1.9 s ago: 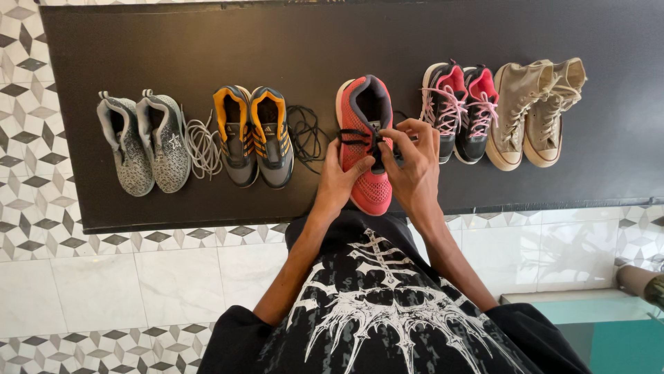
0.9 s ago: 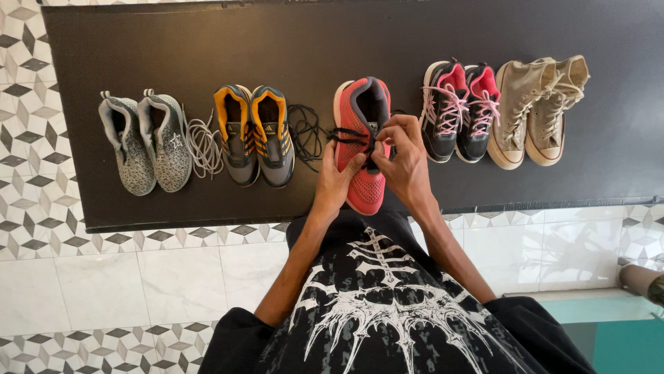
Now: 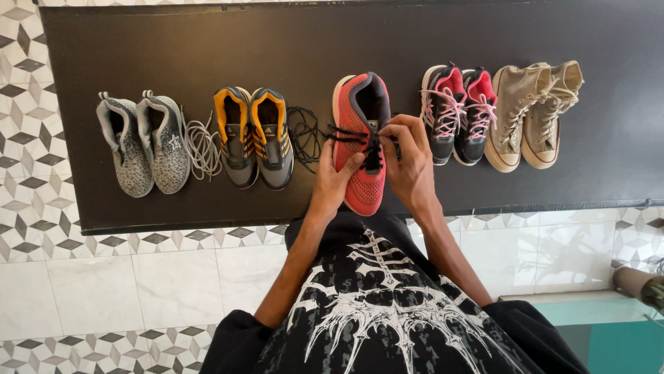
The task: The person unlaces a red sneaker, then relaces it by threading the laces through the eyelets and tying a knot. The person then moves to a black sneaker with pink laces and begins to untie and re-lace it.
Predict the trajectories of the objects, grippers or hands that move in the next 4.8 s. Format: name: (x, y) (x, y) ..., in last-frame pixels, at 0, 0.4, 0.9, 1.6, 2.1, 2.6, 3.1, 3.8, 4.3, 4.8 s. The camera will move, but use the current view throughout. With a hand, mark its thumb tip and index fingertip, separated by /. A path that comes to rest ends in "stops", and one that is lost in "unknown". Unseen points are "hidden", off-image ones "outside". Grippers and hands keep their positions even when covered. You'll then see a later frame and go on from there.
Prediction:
black shoelace: (370, 145) (371, 146) (371, 148) (371, 150) (371, 150) (370, 149) (373, 153) (375, 153) (376, 160) (375, 161)
right hand: (383, 138)/(385, 134) (398, 131)/(397, 130) (404, 138)/(394, 139) (380, 145)/(380, 127) (398, 149)/(400, 146) (397, 149)/(413, 131) (392, 146)/(396, 143) (385, 149)/(394, 134) (393, 148)/(393, 147) (396, 146)/(397, 146)

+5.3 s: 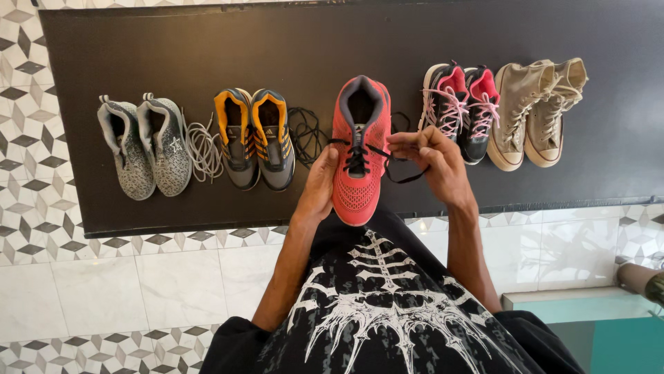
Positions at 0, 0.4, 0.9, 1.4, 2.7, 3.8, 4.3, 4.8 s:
red mesh sneaker: (360, 150) (360, 143) (367, 146) (377, 146) (376, 152) stops
black shoelace: (364, 159) (362, 153) (372, 159) (375, 163) stops
left hand: (331, 153)/(354, 147) (334, 147)/(351, 137) (345, 152)/(353, 133) (350, 148)/(336, 149) (379, 168)/(376, 161) (358, 157)/(356, 152) (367, 161)/(370, 144) (365, 163)/(360, 158)
right hand: (424, 150)/(423, 152) (433, 136)/(447, 123) (397, 136)/(397, 141) (403, 137)/(399, 147) (404, 142)/(400, 152) stops

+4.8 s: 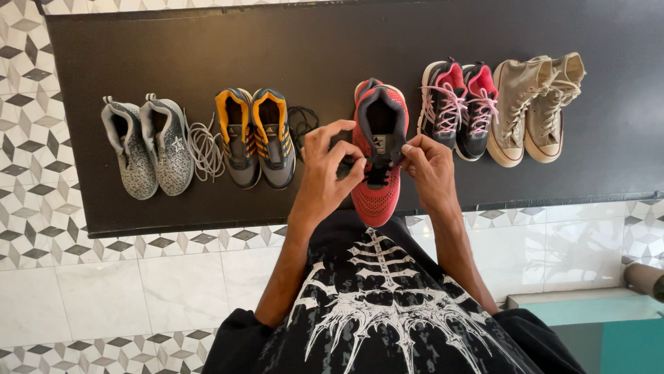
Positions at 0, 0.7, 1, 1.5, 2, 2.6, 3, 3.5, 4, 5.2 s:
red mesh sneaker: (379, 154) (388, 152) (382, 151) (372, 146) (370, 148) (364, 147) (362, 147) (353, 144) (361, 145) (359, 145)
black shoelace: (375, 169) (377, 166) (369, 165) (364, 161) (365, 161) (368, 159) (363, 158) (364, 152) (358, 155) (357, 157)
left hand: (364, 165)/(358, 160) (319, 134)/(296, 117) (360, 177)/(351, 180) (374, 170)/(357, 151) (379, 179)/(353, 152) (372, 170)/(351, 150) (372, 169)/(347, 152) (363, 164)/(339, 147) (371, 167)/(345, 151) (370, 167)/(342, 137)
right hand: (407, 145)/(402, 155) (416, 143)/(413, 153) (412, 142)/(411, 152) (399, 141)/(403, 147) (377, 162)/(378, 153) (397, 155)/(398, 147) (375, 159)/(378, 150) (413, 146)/(414, 143) (371, 155)/(374, 144) (373, 156)/(377, 146)

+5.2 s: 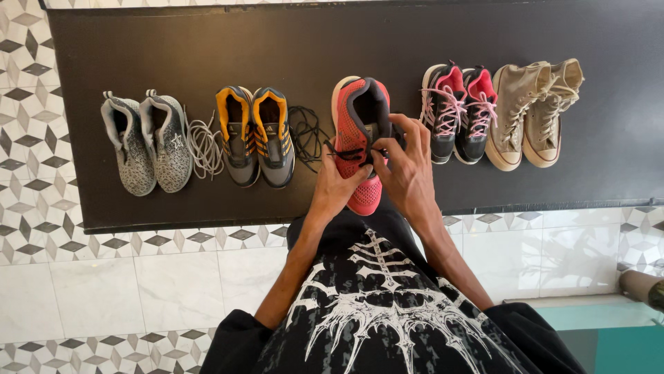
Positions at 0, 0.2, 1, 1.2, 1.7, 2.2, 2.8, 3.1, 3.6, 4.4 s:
black shoelace: (359, 156) (364, 154) (369, 153) (368, 153) (367, 156) (369, 161) (361, 156) (361, 157) (364, 163) (371, 171)
left hand: (371, 167)/(344, 137) (366, 164)/(342, 135) (364, 163)/(341, 135) (364, 164)/(342, 134) (368, 164)/(346, 135) (370, 169)/(349, 136) (359, 163)/(340, 133) (360, 165)/(338, 134) (362, 164)/(339, 133) (372, 167)/(369, 160)
right hand: (375, 156)/(379, 145) (384, 152)/(388, 145) (411, 144)/(406, 146) (411, 141)/(406, 143) (376, 151)/(378, 140) (385, 149)/(387, 149) (408, 136)/(414, 117) (375, 138)/(393, 137) (387, 139)/(386, 138) (391, 146)/(389, 143)

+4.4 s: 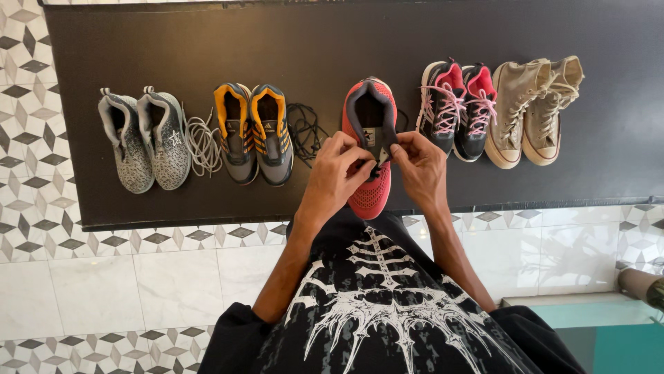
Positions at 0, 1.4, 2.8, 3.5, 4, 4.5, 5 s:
red mesh sneaker: (369, 148) (372, 146) (370, 149) (372, 146) (375, 141) (355, 135) (342, 120)
black shoelace: (372, 169) (360, 162) (370, 171) (356, 163) (363, 159) (351, 150) (339, 135)
left hand: (373, 166)/(370, 159) (333, 150)/(327, 148) (371, 168)/(371, 156) (318, 150)/(312, 144) (347, 174)/(336, 170) (361, 167)/(341, 137) (349, 154)/(329, 127)
right hand: (393, 145)/(390, 142) (397, 145)/(394, 140) (392, 148)/(389, 145) (399, 145)/(395, 142) (404, 139)/(399, 135) (378, 136)/(388, 116) (354, 138)/(355, 128)

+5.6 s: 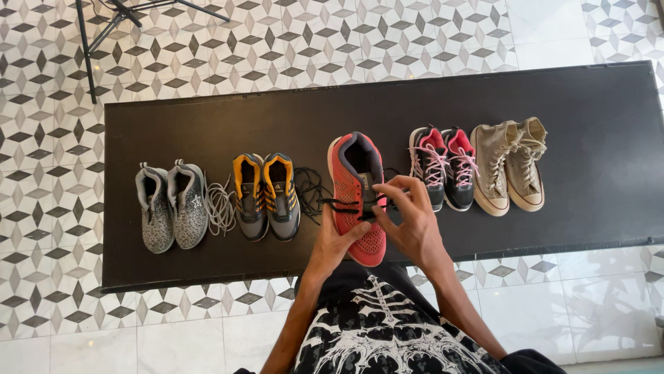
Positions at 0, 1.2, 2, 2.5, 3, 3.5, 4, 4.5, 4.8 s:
black shoelace: (357, 209) (361, 210) (363, 208) (362, 209) (363, 204) (362, 216) stops
right hand: (378, 211)/(381, 189) (374, 212)/(376, 201) (388, 208)/(392, 186) (384, 205)/(383, 196) (418, 189)/(416, 183) (374, 212)/(375, 202) (375, 216)/(377, 207) (382, 214)/(387, 210) (393, 208)/(398, 209)

